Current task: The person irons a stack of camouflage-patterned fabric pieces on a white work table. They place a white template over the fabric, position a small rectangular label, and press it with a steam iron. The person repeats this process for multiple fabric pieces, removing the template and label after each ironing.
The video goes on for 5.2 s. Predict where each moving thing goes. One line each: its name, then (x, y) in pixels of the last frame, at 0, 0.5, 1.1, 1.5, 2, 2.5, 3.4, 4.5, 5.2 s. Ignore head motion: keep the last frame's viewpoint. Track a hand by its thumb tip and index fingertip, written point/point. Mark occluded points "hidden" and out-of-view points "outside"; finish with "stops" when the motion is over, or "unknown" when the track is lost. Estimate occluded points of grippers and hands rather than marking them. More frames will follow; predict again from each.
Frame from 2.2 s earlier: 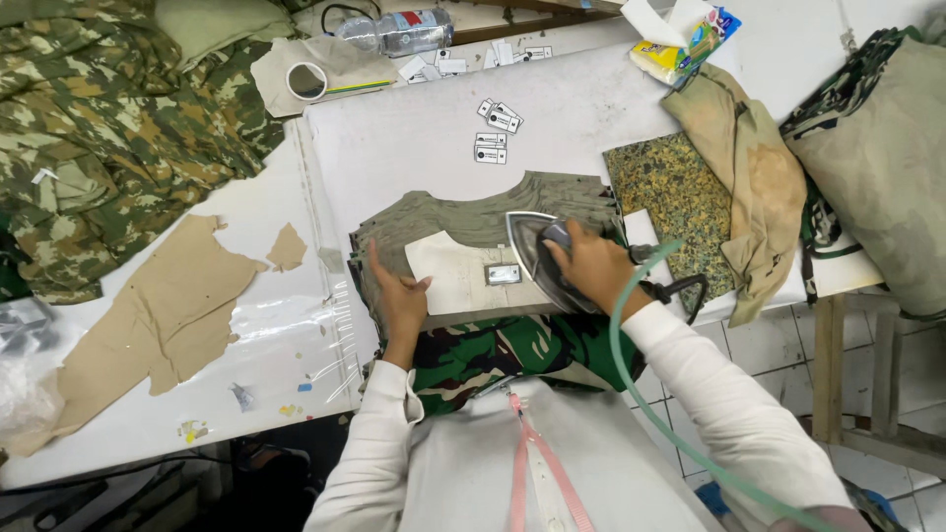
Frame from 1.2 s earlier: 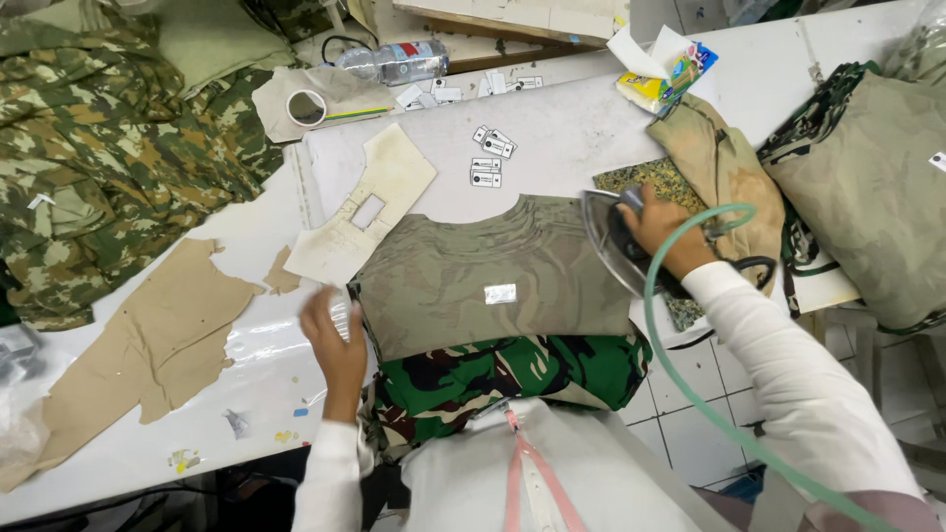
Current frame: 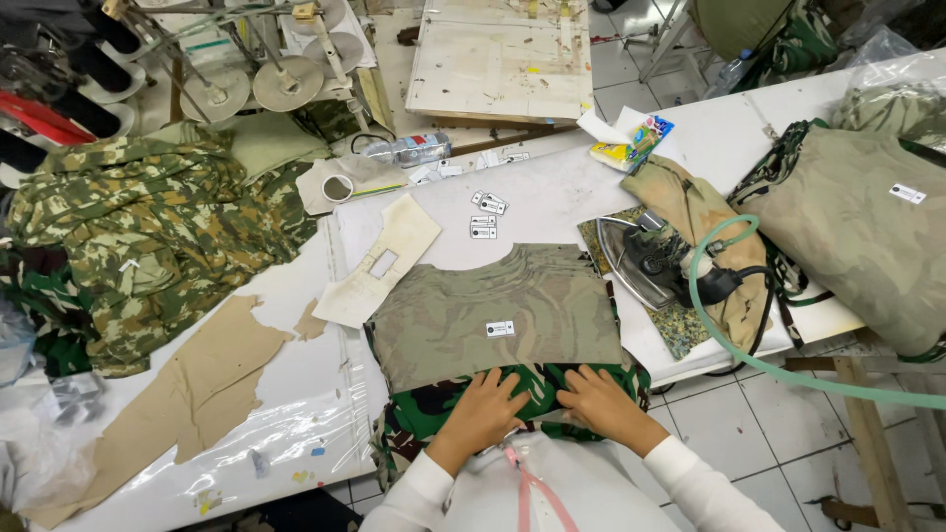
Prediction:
camouflage fabric piece: (517, 387) (519, 385) (508, 350) (490, 325) (494, 322) (488, 324) (481, 326) stops
left hand: (518, 421)/(523, 398) (464, 401)/(484, 380) (415, 367)/(413, 359) (435, 313)/(432, 281) (457, 331)/(452, 304) (399, 345)/(384, 323) (401, 347)/(384, 325) (403, 343)/(384, 322) (342, 325)/(318, 337)
right hand: (569, 408)/(573, 404) (566, 380)/(565, 367) (596, 348)/(588, 336) (546, 300)/(538, 278) (537, 315)/(535, 288) (575, 322)/(585, 311) (563, 304)/(568, 286) unknown

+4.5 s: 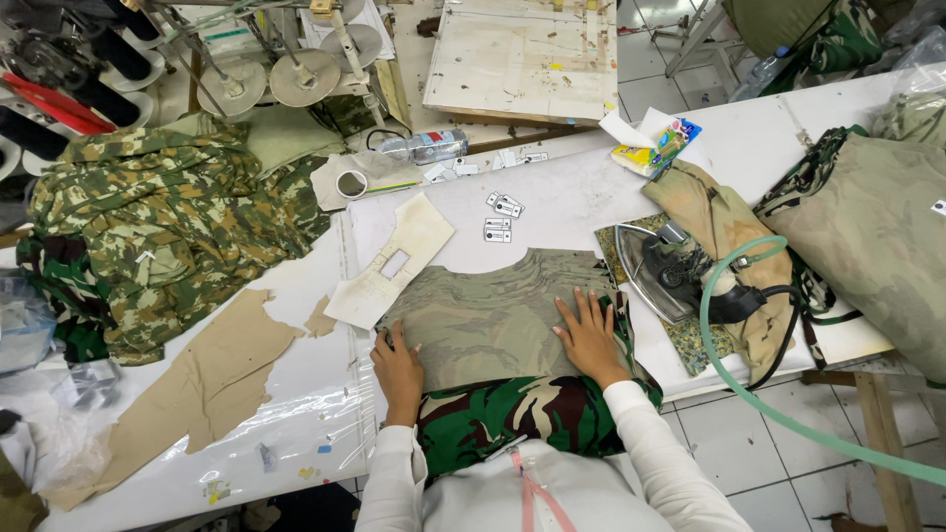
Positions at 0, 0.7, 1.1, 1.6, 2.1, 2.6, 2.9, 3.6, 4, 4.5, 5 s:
white template with rectangular cutout: (392, 263) (391, 262) (387, 262) (486, 308) (499, 330) stops
left hand: (414, 346)/(396, 324) (354, 322)/(330, 334) (337, 296)/(326, 295) (385, 309)/(373, 294) (440, 342)/(414, 318) (475, 360)/(466, 333) stops

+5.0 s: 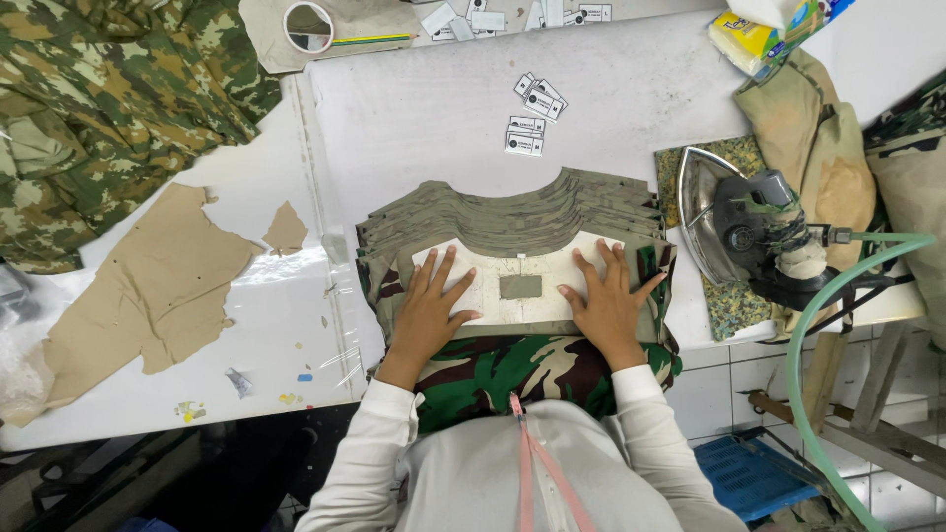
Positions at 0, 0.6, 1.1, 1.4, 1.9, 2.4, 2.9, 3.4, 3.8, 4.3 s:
steam iron with green hose: (745, 226) (745, 226) (745, 226) (745, 226) (745, 226) (745, 226) (738, 226) (584, 287) (519, 281) (540, 286)
white template with rectangular cutout: (519, 287) (515, 291) (515, 291) (515, 291) (515, 291) (515, 291) (515, 291) (515, 291) (515, 291) (471, 293)
small white printed label: (523, 145) (509, 161) (494, 167) stops
left hand: (481, 314)/(474, 272) (478, 315)/(474, 272) (478, 315)/(474, 272) (480, 315)/(475, 271) (480, 316)/(507, 282) (481, 315)/(508, 286) (476, 311)/(507, 284) (480, 316)/(505, 287) (450, 289)/(432, 266) (444, 300)/(399, 265)
right hand: (561, 286)/(575, 256) (517, 165)/(523, 152) (495, 167)/(495, 158) (491, 159)/(500, 158) (531, 282)/(530, 269) (532, 282)/(544, 264) (746, 232)/(777, 203) (562, 307)/(580, 262) (499, 273)/(521, 253) (520, 284)/(547, 262)

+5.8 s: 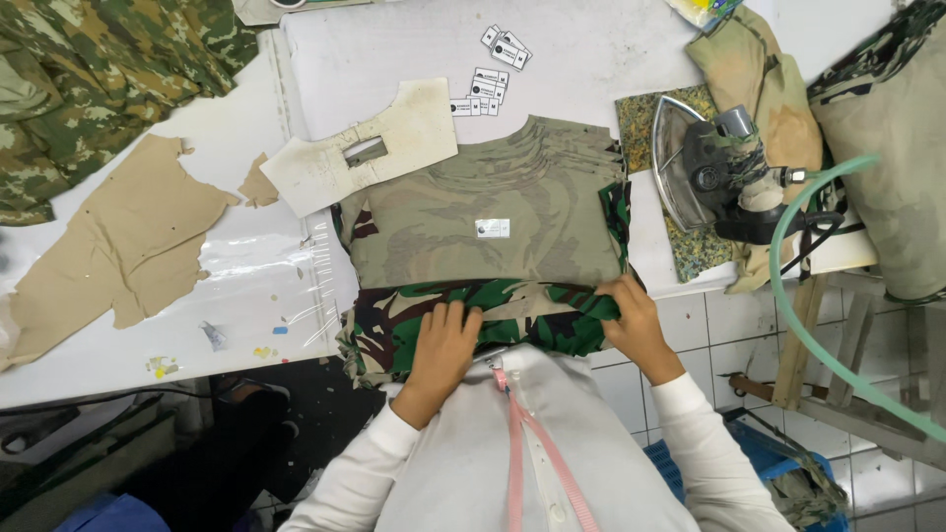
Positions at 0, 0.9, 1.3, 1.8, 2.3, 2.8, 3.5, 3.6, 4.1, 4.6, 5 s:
white template with rectangular cutout: (362, 151) (362, 151) (362, 151) (487, 190) (479, 227) stops
camouflage fabric piece: (517, 303) (489, 231) (487, 272) stops
left hand: (467, 323)/(474, 315) (448, 244)/(455, 211) (295, 175)/(269, 191) (390, 173)/(382, 160) (443, 239)/(439, 206) (453, 254)/(444, 213) stops
right hand: (601, 298)/(596, 294) (534, 221)/(530, 189) (557, 177)/(557, 155) (591, 169)/(598, 153) (535, 227)/(543, 195) (538, 223)/(546, 196) (534, 230)/(548, 199) (533, 229)/(548, 199) (531, 229)/(548, 199) (532, 229)/(549, 198) (473, 132)/(477, 108)

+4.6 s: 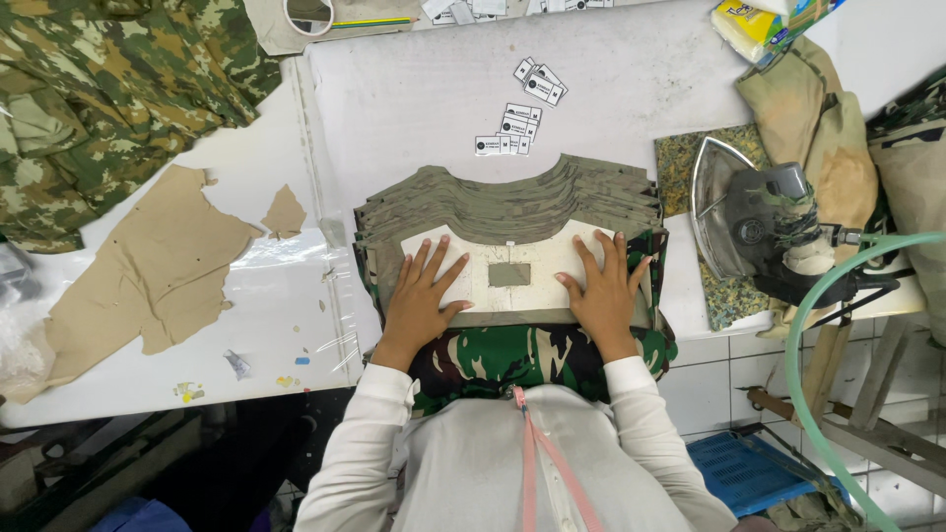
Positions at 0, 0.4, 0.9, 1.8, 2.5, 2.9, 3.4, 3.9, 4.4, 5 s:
small white printed label: (492, 146) (494, 145) (497, 168) (570, 264) stops
right hand: (558, 274)/(577, 241) (499, 167)/(504, 142) (495, 165)/(495, 161) (573, 252)/(570, 246) stops

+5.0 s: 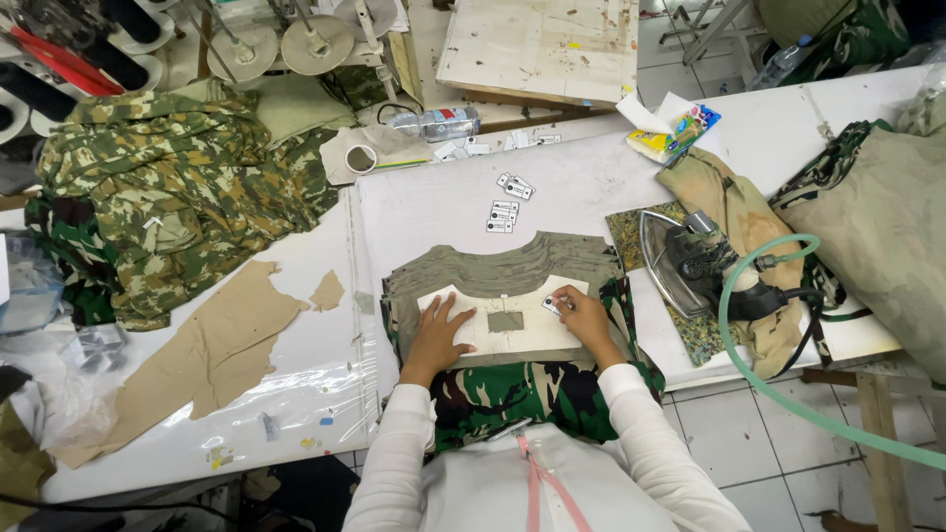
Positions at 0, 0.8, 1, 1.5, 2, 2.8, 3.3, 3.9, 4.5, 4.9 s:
steam iron with green hose: (689, 263) (689, 263) (689, 263) (689, 263) (689, 263) (689, 263) (689, 263) (689, 263) (685, 256) (634, 288)
small white printed label: (554, 304) (552, 305) (552, 304) (553, 305) (556, 302) (557, 304) (504, 324) stops
right hand: (556, 306)/(553, 302) (555, 304)/(552, 301) (554, 304)/(552, 301) (554, 305)/(553, 301) (557, 304)/(562, 296) (561, 305)/(562, 299) (514, 323)/(516, 320) (513, 327)/(522, 308) (649, 255)/(692, 221) (640, 285)/(647, 252)

